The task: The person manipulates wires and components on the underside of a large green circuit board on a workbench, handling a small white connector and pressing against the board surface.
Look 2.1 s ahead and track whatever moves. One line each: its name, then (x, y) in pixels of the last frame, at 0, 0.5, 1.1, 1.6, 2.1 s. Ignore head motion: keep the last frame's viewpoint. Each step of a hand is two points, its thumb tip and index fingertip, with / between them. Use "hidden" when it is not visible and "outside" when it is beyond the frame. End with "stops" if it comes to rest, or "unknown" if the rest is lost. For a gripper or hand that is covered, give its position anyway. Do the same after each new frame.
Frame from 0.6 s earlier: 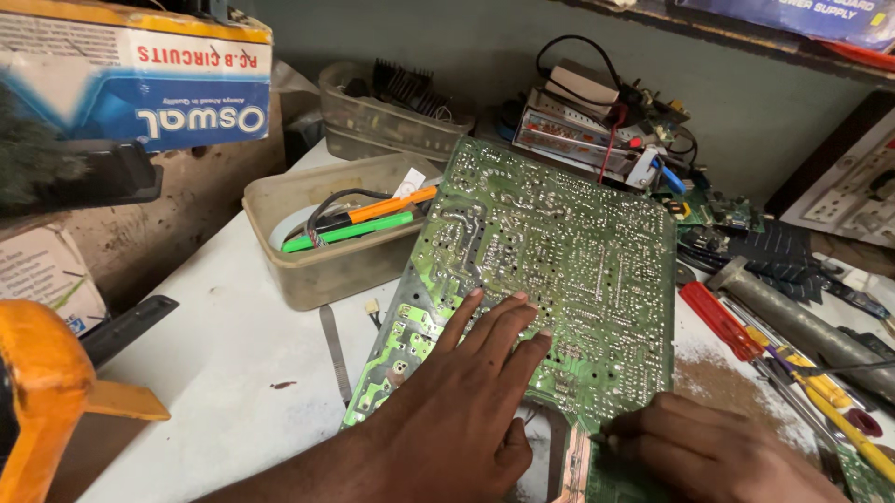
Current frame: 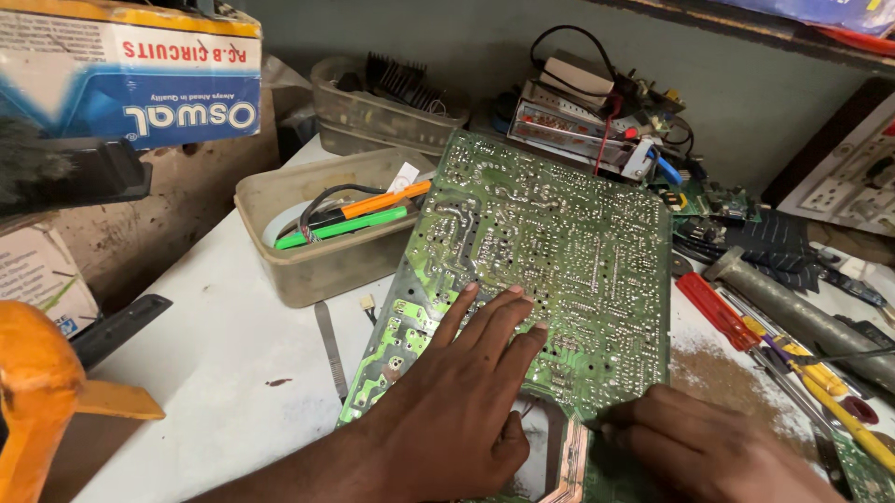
small thin metal tool: (593, 423) (593, 417) (600, 396) (598, 407) (589, 395)
right hand: (639, 464)/(616, 423) (630, 459)/(614, 425) (616, 404)/(613, 393) (618, 425)/(615, 412) (617, 398)/(605, 391)

